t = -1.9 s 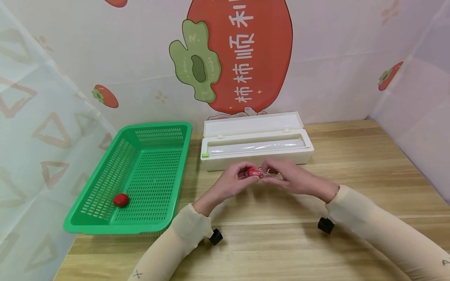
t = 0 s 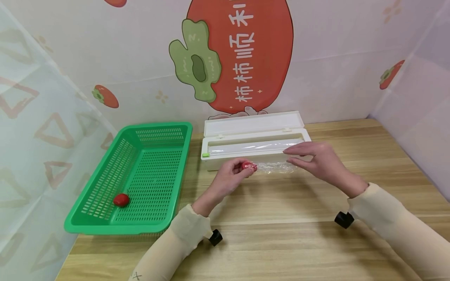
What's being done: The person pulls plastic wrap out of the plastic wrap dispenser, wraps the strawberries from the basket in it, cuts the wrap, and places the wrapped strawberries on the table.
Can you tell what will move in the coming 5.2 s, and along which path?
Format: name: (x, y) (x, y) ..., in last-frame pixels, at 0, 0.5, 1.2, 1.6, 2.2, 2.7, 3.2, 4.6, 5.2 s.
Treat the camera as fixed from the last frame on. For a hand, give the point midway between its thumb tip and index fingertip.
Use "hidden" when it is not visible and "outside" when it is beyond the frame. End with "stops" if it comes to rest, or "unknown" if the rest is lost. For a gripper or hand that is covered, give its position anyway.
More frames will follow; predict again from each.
red strawberry in plastic wrap: (249, 166) (254, 169) (256, 167) (254, 167) (257, 166) (257, 167) (259, 168) stops
right hand: (284, 159) (262, 173) (258, 171) stops

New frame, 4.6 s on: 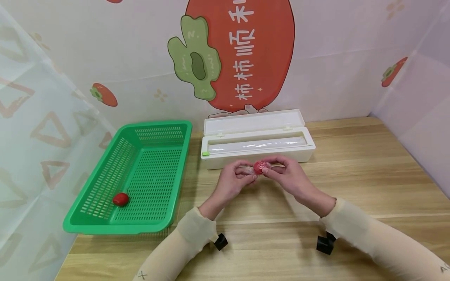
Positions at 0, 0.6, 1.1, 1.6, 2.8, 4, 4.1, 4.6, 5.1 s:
red strawberry in plastic wrap: (261, 168) (261, 168) (258, 172) (256, 173) (263, 177) (273, 179) (278, 179) (318, 180) (334, 188)
left hand: (253, 172) (259, 171) (257, 175) (255, 180) (264, 181) (265, 182) (262, 180) (237, 164) (215, 153)
right hand: (259, 166) (258, 169) (256, 171) (261, 170) (264, 179) (271, 182) (276, 182) (316, 182) (334, 185)

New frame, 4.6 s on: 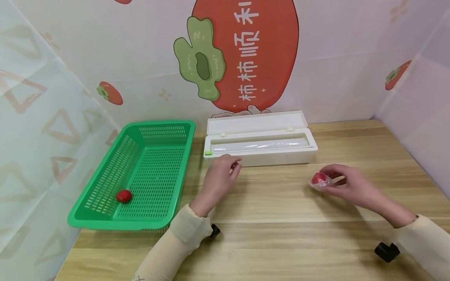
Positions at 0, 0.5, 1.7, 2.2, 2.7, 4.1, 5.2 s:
red strawberry in plastic wrap: (320, 181) (336, 189) stops
left hand: (239, 163) (218, 152) (212, 149) (212, 144) (213, 144) (220, 146) (217, 140)
right hand: (318, 183) (336, 187) (322, 153) (299, 142) (298, 142) (297, 130) (300, 132)

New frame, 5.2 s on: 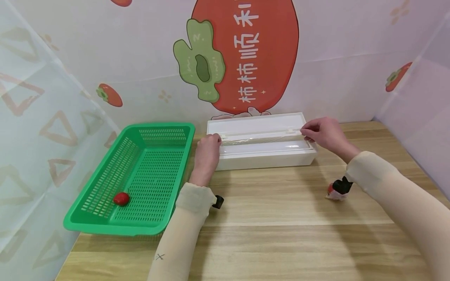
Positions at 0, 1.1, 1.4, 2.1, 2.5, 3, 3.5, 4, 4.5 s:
clear plastic wrap sheet: (262, 140) (261, 140) (261, 138) (260, 136) (262, 130) (265, 123) (266, 116) (268, 110) (270, 117)
left hand: (217, 142) (215, 139) (213, 134) (210, 131) (210, 120) (209, 104) (204, 91) (201, 80) (196, 94)
right hand: (300, 133) (302, 131) (303, 127) (307, 118) (313, 110) (321, 95) (331, 80) (343, 67) (364, 73)

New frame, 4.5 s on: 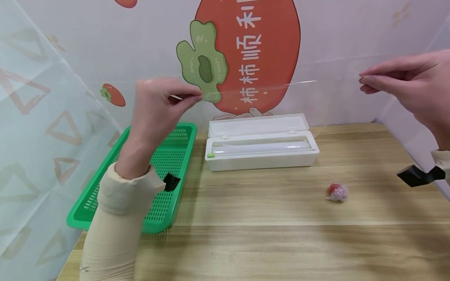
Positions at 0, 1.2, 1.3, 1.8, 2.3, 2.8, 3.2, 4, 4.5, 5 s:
clear plastic wrap sheet: (272, 117) (275, 173) (276, 177) (274, 189) (268, 193) (268, 194) (267, 193) (266, 195) stops
left hand: (199, 94) (208, 214) (209, 222) (213, 243) (214, 242) (214, 238) (212, 235) (214, 239) (216, 241) (218, 238)
right hand: (365, 75) (377, 190) (374, 197) (357, 217) (337, 227) (328, 228) (323, 226) (318, 233) (321, 240) (318, 236)

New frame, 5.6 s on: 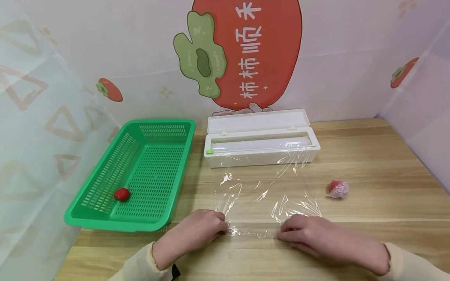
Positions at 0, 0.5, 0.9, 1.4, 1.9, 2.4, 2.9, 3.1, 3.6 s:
left hand: (221, 237) (250, 242) (239, 243) (220, 242) (211, 240) (206, 241) (206, 243) (209, 239) (148, 176)
right hand: (282, 243) (270, 249) (277, 250) (306, 247) (318, 240) (319, 245) stops

